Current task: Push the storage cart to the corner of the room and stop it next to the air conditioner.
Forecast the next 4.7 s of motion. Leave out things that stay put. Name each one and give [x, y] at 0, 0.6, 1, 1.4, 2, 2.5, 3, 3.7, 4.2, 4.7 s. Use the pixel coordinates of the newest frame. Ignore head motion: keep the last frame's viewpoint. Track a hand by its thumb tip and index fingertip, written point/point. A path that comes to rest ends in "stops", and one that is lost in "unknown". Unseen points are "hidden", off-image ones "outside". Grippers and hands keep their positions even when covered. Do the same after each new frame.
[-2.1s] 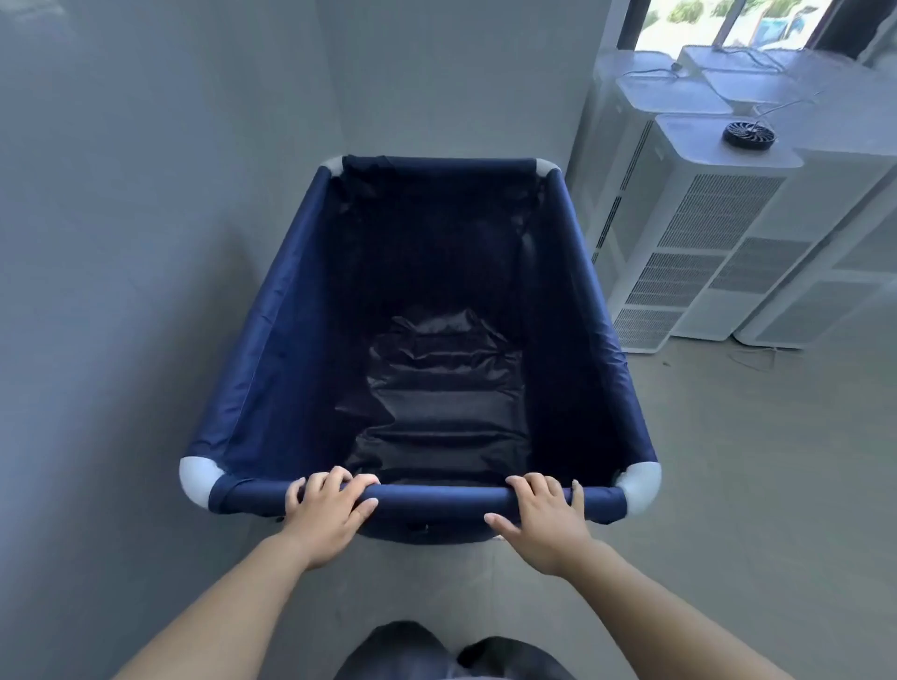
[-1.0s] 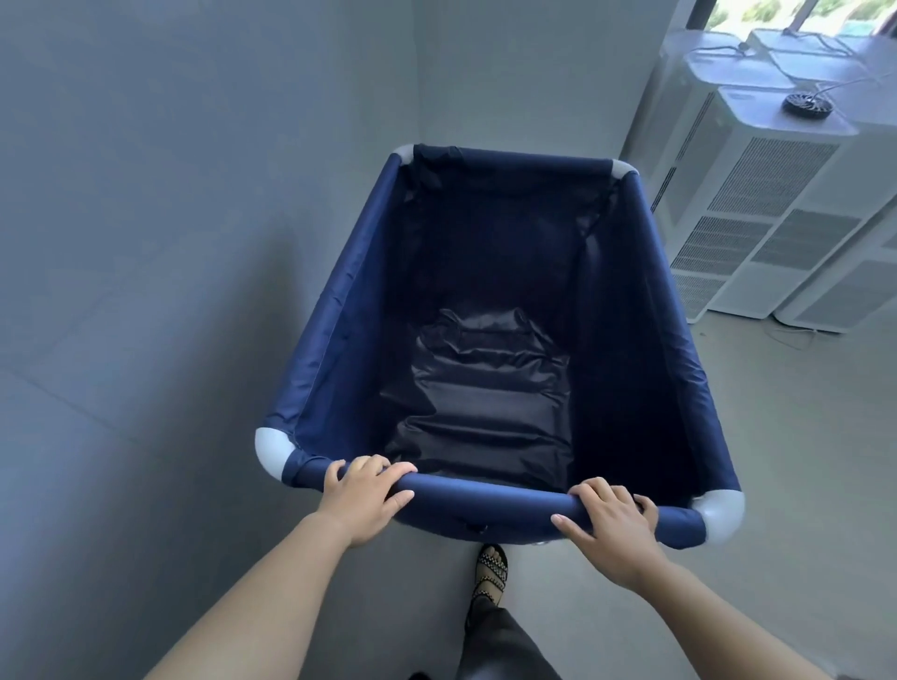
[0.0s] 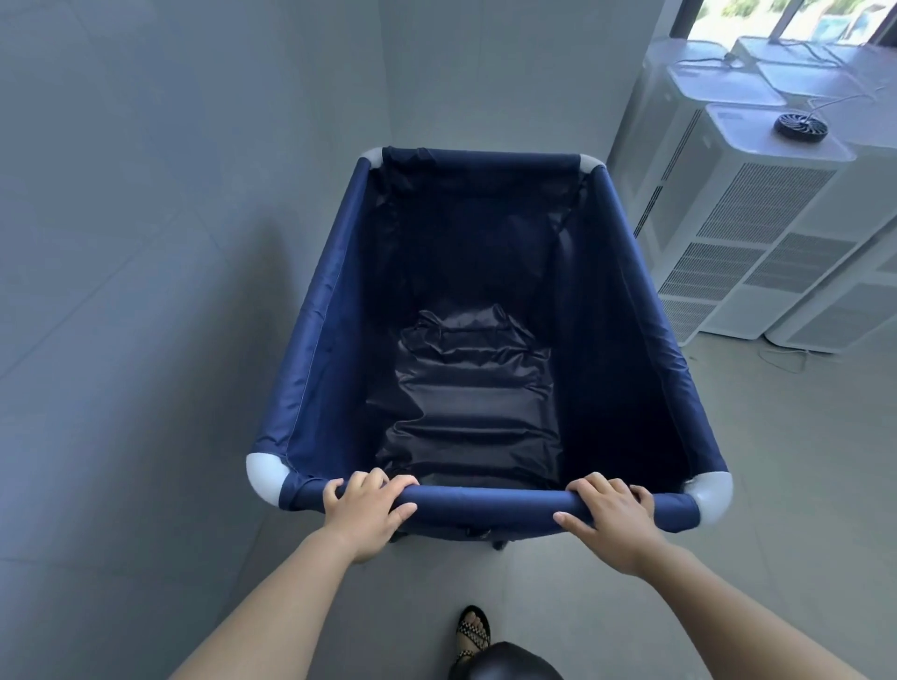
navy blue fabric storage cart: [482, 336] [493, 287] [480, 240] [468, 198] [465, 157] [461, 140] [449, 137] [427, 130] [422, 129] [435, 144]
left hand: [409, 495]/[413, 477] [442, 423]/[447, 410] [427, 353]/[431, 344] [416, 293]/[422, 287] [410, 238]/[408, 239] [411, 220]/[411, 214] [397, 217]/[401, 212] [366, 202]/[372, 197] [365, 199]/[372, 199] [377, 219]/[382, 218]
right hand: [557, 507]/[565, 493] [574, 427]/[582, 416] [543, 359]/[552, 354] [519, 300]/[529, 300] [494, 250]/[507, 253] [465, 227]/[476, 228] [449, 223]/[464, 228] [414, 212]/[427, 218] [410, 206]/[426, 220] [432, 227]/[441, 238]

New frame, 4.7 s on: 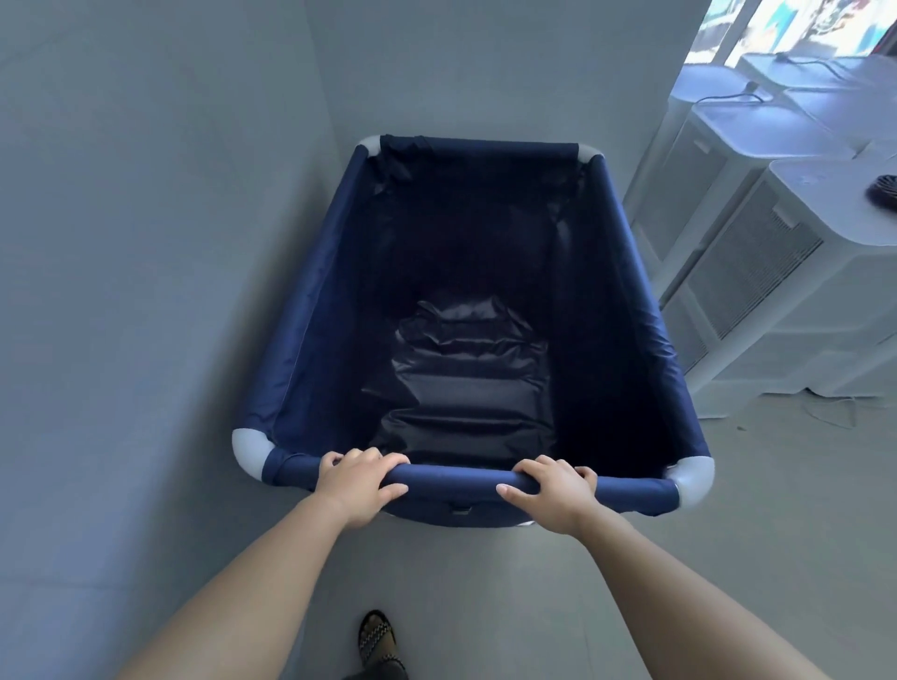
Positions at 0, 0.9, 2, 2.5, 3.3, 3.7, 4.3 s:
navy blue fabric storage cart: [474, 322] [559, 424] [475, 316] [457, 303] [473, 304] [498, 289] [518, 265]
left hand: [404, 476]/[407, 459] [547, 663]/[531, 630] [426, 484]/[421, 468] [399, 466]/[398, 449] [419, 469]/[414, 451] [458, 452]/[449, 435] [471, 412]/[470, 384]
right hand: [501, 480]/[509, 477] [653, 629]/[649, 609] [522, 478]/[530, 473] [492, 464]/[505, 461] [512, 464]/[521, 459] [547, 439]/[553, 435] [587, 400]/[581, 387]

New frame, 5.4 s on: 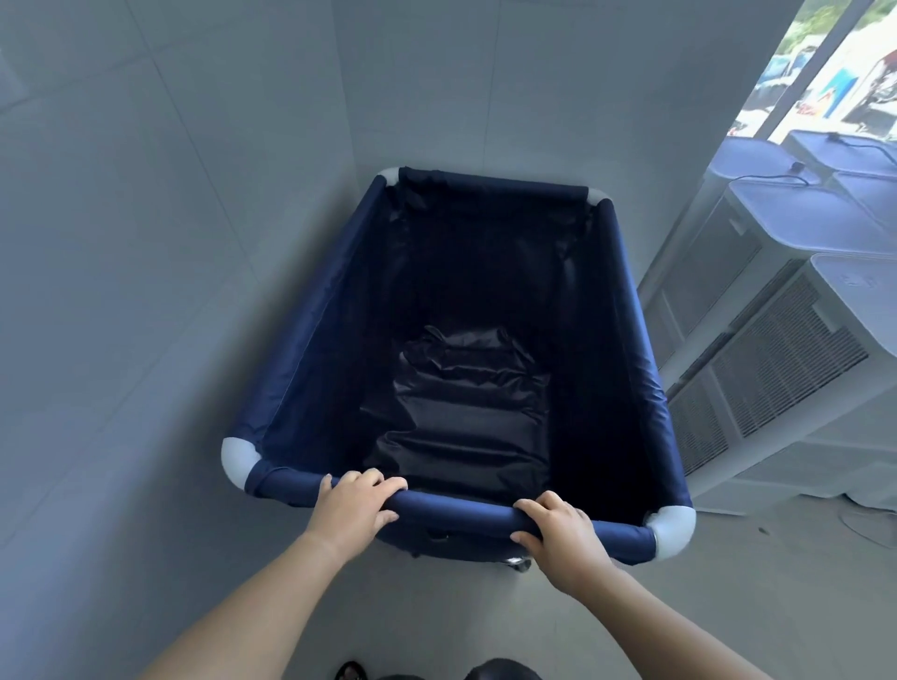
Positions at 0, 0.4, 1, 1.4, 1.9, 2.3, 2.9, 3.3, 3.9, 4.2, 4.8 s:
navy blue fabric storage cart: [471, 353] [463, 352] [458, 350] [474, 356] [479, 356] [478, 358] [483, 355] [478, 350] [458, 338] stops
left hand: [397, 507]/[402, 478] [381, 502]/[392, 477] [376, 503]/[386, 484] [427, 493]/[418, 499] [438, 487]/[423, 506] [438, 483]/[425, 507] [437, 483]/[414, 504] [439, 482]/[420, 501] [404, 478]/[381, 494] [403, 478]/[379, 495] [394, 482]/[374, 497]
right hand: [512, 524]/[511, 501] [506, 521]/[513, 503] [494, 525]/[504, 509] [515, 528]/[524, 516] [518, 518]/[531, 515] [509, 531]/[532, 522] [503, 527]/[526, 518] [506, 500]/[526, 520] [493, 481]/[509, 516] [493, 484]/[507, 517] [489, 487]/[501, 524]

